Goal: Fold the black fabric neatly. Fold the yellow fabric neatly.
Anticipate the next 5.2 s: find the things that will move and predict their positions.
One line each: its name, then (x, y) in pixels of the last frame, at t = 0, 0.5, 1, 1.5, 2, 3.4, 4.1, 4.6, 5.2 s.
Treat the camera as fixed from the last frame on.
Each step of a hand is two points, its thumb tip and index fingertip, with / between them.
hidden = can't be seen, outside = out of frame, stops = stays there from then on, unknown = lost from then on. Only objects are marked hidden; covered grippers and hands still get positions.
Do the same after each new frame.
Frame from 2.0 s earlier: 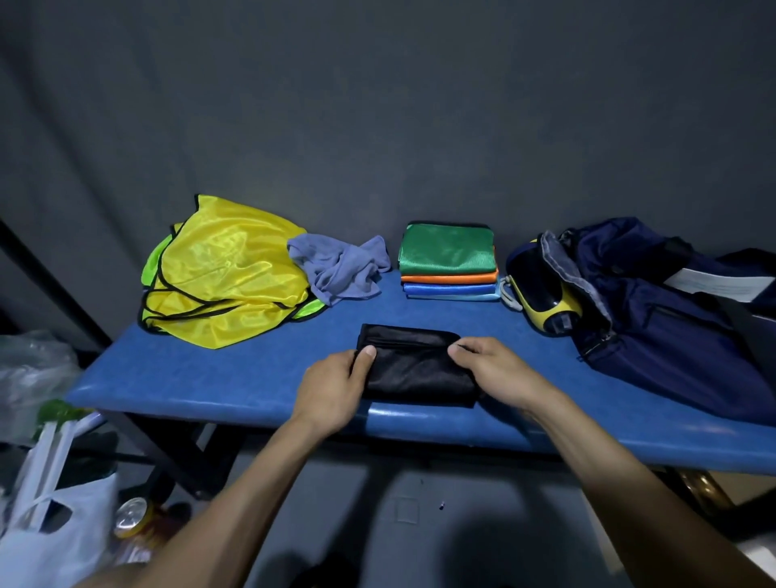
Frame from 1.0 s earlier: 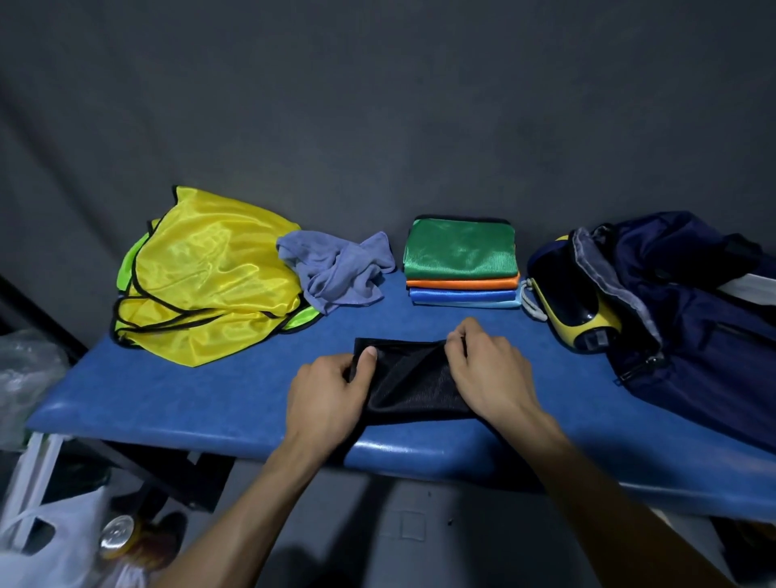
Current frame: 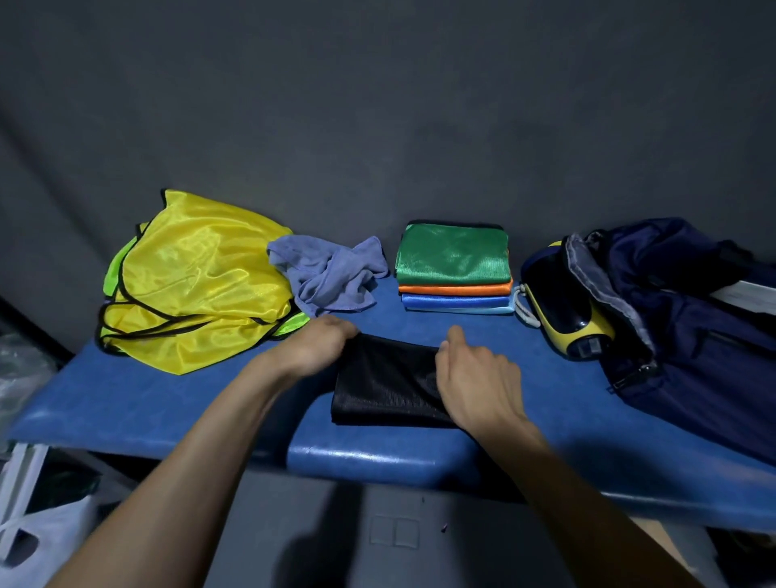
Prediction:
black fabric: (395, 382) (398, 380) (395, 398) (415, 412) (441, 393) (471, 331) (459, 332) (449, 330) (459, 339)
left hand: (356, 328)/(348, 348) (365, 327)/(345, 346) (360, 348)/(331, 372) (379, 368)/(350, 394) (424, 350)/(388, 376) (452, 328)/(455, 316) (444, 335)/(446, 312) (434, 329)/(433, 305) (185, 292)/(179, 286)
right hand: (449, 341)/(456, 350) (438, 336)/(445, 359) (422, 341)/(438, 355) (432, 349)/(439, 359) (457, 332)/(468, 341) (505, 309)/(501, 308) (474, 331)/(485, 323) (464, 337)/(473, 316) (357, 353)/(351, 308)

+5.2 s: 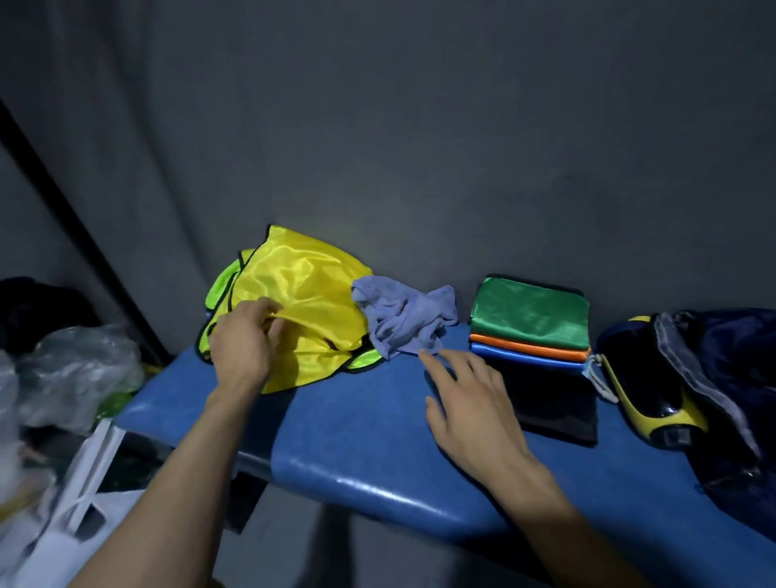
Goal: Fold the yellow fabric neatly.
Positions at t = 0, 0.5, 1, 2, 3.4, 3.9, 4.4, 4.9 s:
yellow fabric vest with black trim: (297, 309) (299, 335) (403, 416) outside (489, 473) (462, 443) (405, 444) (370, 347)
left hand: (281, 318)/(276, 311) (230, 233)/(241, 242) (318, 268)/(371, 279) (577, 299)/(579, 325) (409, 497)/(441, 450) (340, 324)/(339, 348) (462, 46)/(432, 89) outside
right hand: (431, 401)/(427, 355) (366, 373)/(369, 330) (508, 336)/(484, 336) (551, 494)/(518, 480) (608, 87)/outside (732, 157)/(749, 139) (541, 60)/(491, 79) outside

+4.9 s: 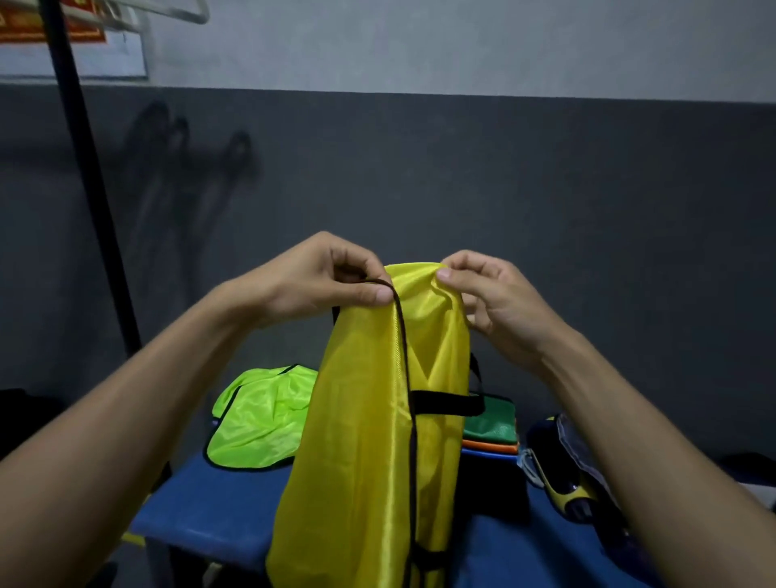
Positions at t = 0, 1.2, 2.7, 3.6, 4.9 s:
yellow fabric vest with black trim: (378, 430) (377, 480) (423, 487) (415, 467) (408, 482)
left hand: (388, 299)/(389, 300) (423, 299)/(410, 300) (426, 353)/(406, 370) (359, 403)/(330, 407) (332, 394)/(310, 396)
right hand: (433, 277)/(436, 280) (417, 296)/(416, 285) (451, 300)/(457, 301) (480, 268)/(481, 272) (518, 306)/(512, 310)

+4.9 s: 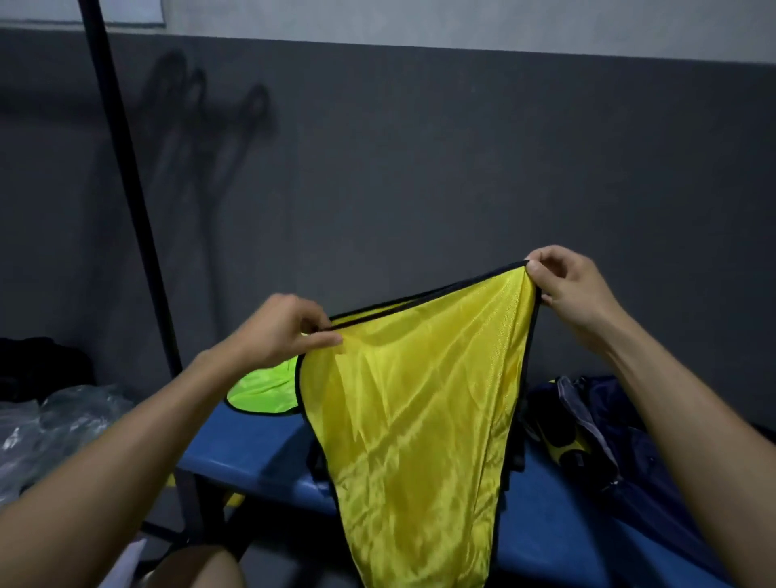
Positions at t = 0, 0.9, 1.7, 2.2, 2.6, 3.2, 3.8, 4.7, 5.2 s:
yellow fabric vest with black trim: (418, 418) (414, 417) (456, 409) (449, 410) (432, 444) (418, 464) (423, 471) (490, 447) (453, 435)
left hand: (350, 337)/(328, 340) (312, 258)/(321, 246) (320, 272)/(327, 274) (336, 252)/(332, 253) (356, 314)/(357, 319) (424, 323)/(424, 323) (416, 331)/(440, 328) (472, 380)/(461, 372) (419, 375)/(423, 364)
right hand: (530, 263)/(524, 267) (563, 304)/(558, 298) (610, 247)/(594, 242) (607, 272)/(594, 267) (537, 331)/(538, 334) (430, 318)/(440, 296) (461, 335)/(455, 313) (518, 274)/(501, 254) (514, 290)/(501, 274)

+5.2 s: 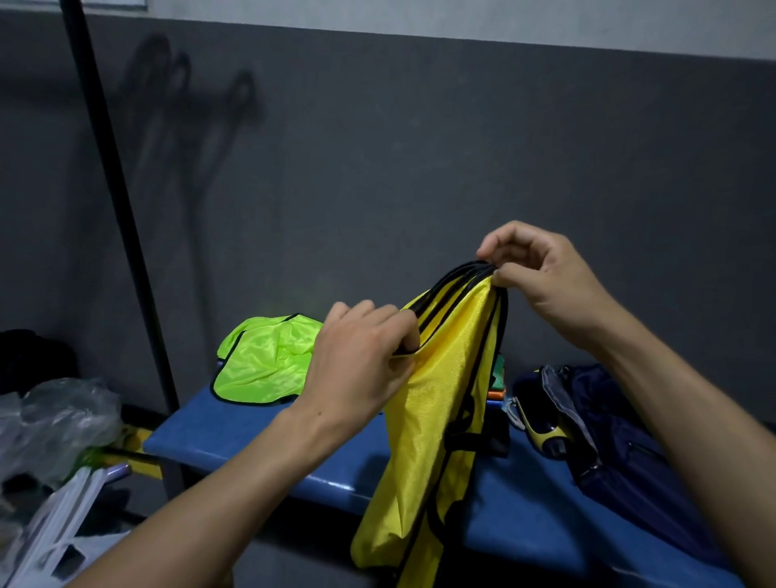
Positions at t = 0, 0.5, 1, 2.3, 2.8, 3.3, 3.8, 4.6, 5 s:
yellow fabric vest with black trim: (434, 418) (437, 429) (448, 435) (409, 415) (410, 410) (419, 412) (424, 456) (417, 410) (334, 434)
left hand: (402, 360)/(406, 349) (414, 344)/(392, 348) (417, 342)/(416, 341) (385, 268)/(394, 254) (397, 235)/(389, 238) (388, 211)/(381, 211) (555, 217)/(559, 221) (313, 288)/(317, 286) (249, 346)/(256, 344)
right hand: (496, 277)/(483, 260) (489, 289)/(476, 276) (502, 298)/(489, 286) (495, 284)/(489, 266) (489, 282)/(484, 271) (512, 258)/(489, 247) (573, 306)/(573, 319) (377, 293)/(365, 292) (315, 334)/(312, 333)

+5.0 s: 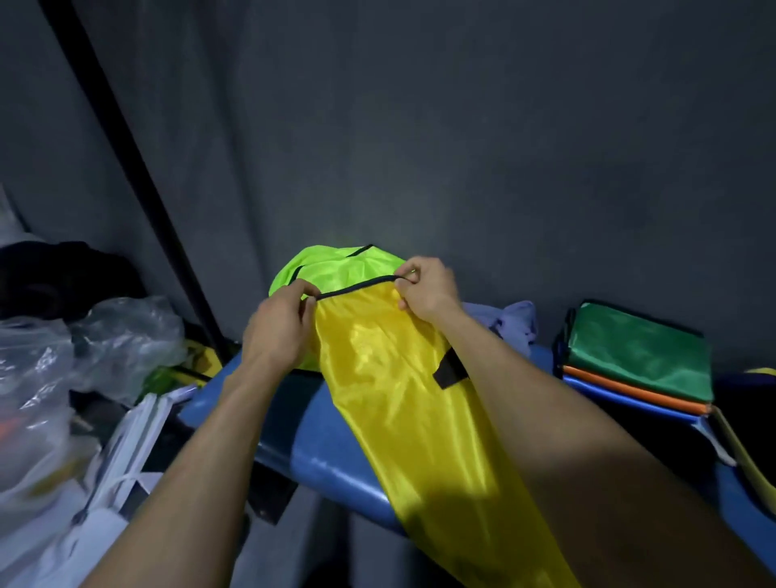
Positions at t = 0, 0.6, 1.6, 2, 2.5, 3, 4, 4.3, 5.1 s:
yellow fabric vest with black trim: (424, 430) (430, 432) (462, 456) (475, 461) (473, 463) (480, 481) (493, 489) (489, 482) (499, 493)
left hand: (308, 296)/(317, 293) (429, 369)/(421, 344) (585, 519)/(566, 488) (605, 513)/(572, 485) (587, 504)/(572, 479) (585, 537)/(577, 502) (471, 342)/(476, 352) (479, 384)/(468, 355) (613, 560)/(647, 513)
right hand: (399, 280)/(394, 278) (390, 297)/(376, 274) outside outside outside outside outside outside outside

